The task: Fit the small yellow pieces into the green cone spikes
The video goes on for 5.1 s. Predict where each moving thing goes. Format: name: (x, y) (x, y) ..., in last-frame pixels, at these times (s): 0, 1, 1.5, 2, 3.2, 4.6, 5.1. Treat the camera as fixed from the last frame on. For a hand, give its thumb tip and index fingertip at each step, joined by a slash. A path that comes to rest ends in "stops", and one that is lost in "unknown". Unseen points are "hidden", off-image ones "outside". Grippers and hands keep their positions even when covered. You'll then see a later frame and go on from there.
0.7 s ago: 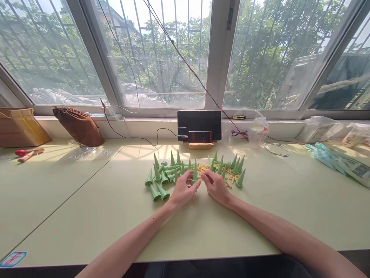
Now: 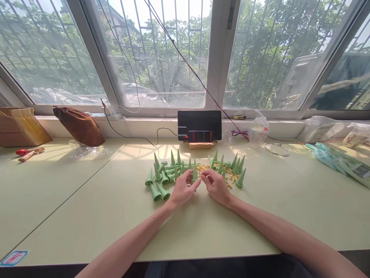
right hand: (202, 176)/(201, 178) (201, 177)/(203, 183) (202, 175)/(207, 187) (203, 175)/(205, 182) (203, 175)/(207, 184) (203, 176)/(205, 181) (204, 176)/(207, 183)

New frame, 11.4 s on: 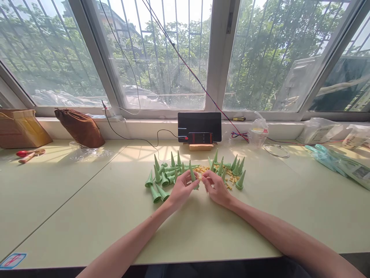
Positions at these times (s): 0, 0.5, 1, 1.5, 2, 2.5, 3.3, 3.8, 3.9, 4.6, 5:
green cone spike: (193, 175) (193, 176) (194, 177) (194, 178) (193, 177) (193, 173) (196, 184) (195, 185) (195, 185) (213, 149) (227, 151)
left hand: (201, 180)/(200, 178) (200, 180)/(200, 179) (199, 180)/(200, 179) (199, 180)/(202, 177) (200, 180)/(201, 177) (199, 178)/(199, 176) (201, 184)/(203, 184) (201, 184)/(203, 185) (201, 185)/(204, 186) (204, 181)/(201, 173) (204, 181)/(202, 177)
right hand: (203, 178)/(204, 182) (203, 178)/(204, 182) (203, 177)/(204, 182) (203, 177)/(204, 182) (203, 176)/(204, 181) (205, 175)/(205, 176) (205, 178)/(203, 180) (204, 180)/(203, 183) (204, 180)/(204, 184) (229, 139)/(228, 142) (231, 142)/(230, 145)

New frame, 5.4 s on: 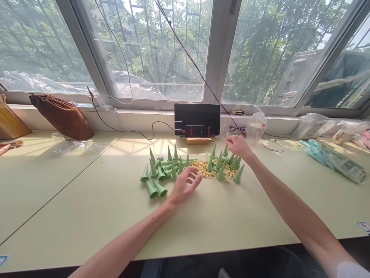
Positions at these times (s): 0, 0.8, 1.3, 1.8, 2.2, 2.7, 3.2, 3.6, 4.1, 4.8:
green cone spike: (210, 164) (210, 164) (210, 164) (210, 164) (210, 164) (210, 164) (211, 164) (210, 161) (202, 168) (192, 168)
left hand: (202, 176)/(200, 173) (203, 177)/(202, 175) (203, 177)/(202, 176) (203, 177)/(202, 177) (203, 177)/(202, 177) (202, 177)/(201, 179) (201, 176)/(200, 180) (201, 176)/(199, 181) (201, 175)/(204, 175) (199, 173)/(199, 173)
right hand: (227, 142)/(226, 146) (230, 145)/(227, 148) (231, 144)/(229, 148) (233, 145)/(230, 148) (234, 148)/(232, 150) (223, 141)/(222, 143) (211, 154)/(212, 161) (214, 151)/(210, 156) (204, 158)/(201, 157) (202, 171)/(199, 170)

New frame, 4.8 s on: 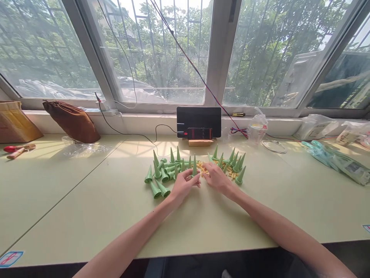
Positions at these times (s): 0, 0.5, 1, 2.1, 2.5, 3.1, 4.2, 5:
green cone spike: (215, 154) (215, 154) (215, 154) (215, 154) (215, 154) (215, 154) (209, 154) (205, 156)
green cone spike: (221, 161) (221, 161) (221, 161) (221, 161) (221, 161) (221, 163) (212, 165) (210, 168)
green cone spike: (224, 169) (224, 169) (224, 169) (224, 169) (224, 169) hidden hidden (208, 180)
right hand: (205, 173)/(202, 172) (204, 173)/(201, 162) (201, 177)/(198, 165) (216, 156)/(227, 146) (215, 160)/(219, 153) (213, 165)/(215, 157) (206, 166)/(206, 162) (204, 166)/(207, 155)

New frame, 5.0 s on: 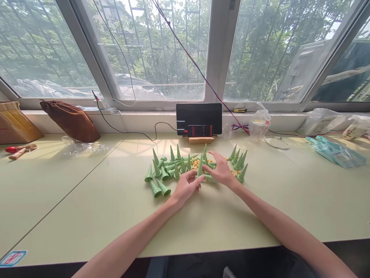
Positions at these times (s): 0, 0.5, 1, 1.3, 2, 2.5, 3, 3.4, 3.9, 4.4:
green cone spike: (200, 168) (205, 173) (205, 172) (204, 171) (200, 168) (193, 166) (196, 164) stops
green cone spike: (209, 178) (214, 187) (213, 180) stops
small yellow piece: hidden hidden hidden hidden (216, 152) (204, 165) (201, 167) stops
left hand: (205, 176)/(204, 178) (211, 182)/(209, 182) (209, 182)/(210, 181) (209, 181)/(210, 181) (206, 177)/(206, 179) (201, 174)/(202, 169) stops
right hand: (204, 164)/(207, 153) (229, 162)/(223, 162) (230, 163)/(223, 163) (228, 164)/(223, 163) (217, 156)/(214, 153) (208, 169)/(204, 166) (205, 171)/(200, 168) (206, 170)/(202, 169) stops

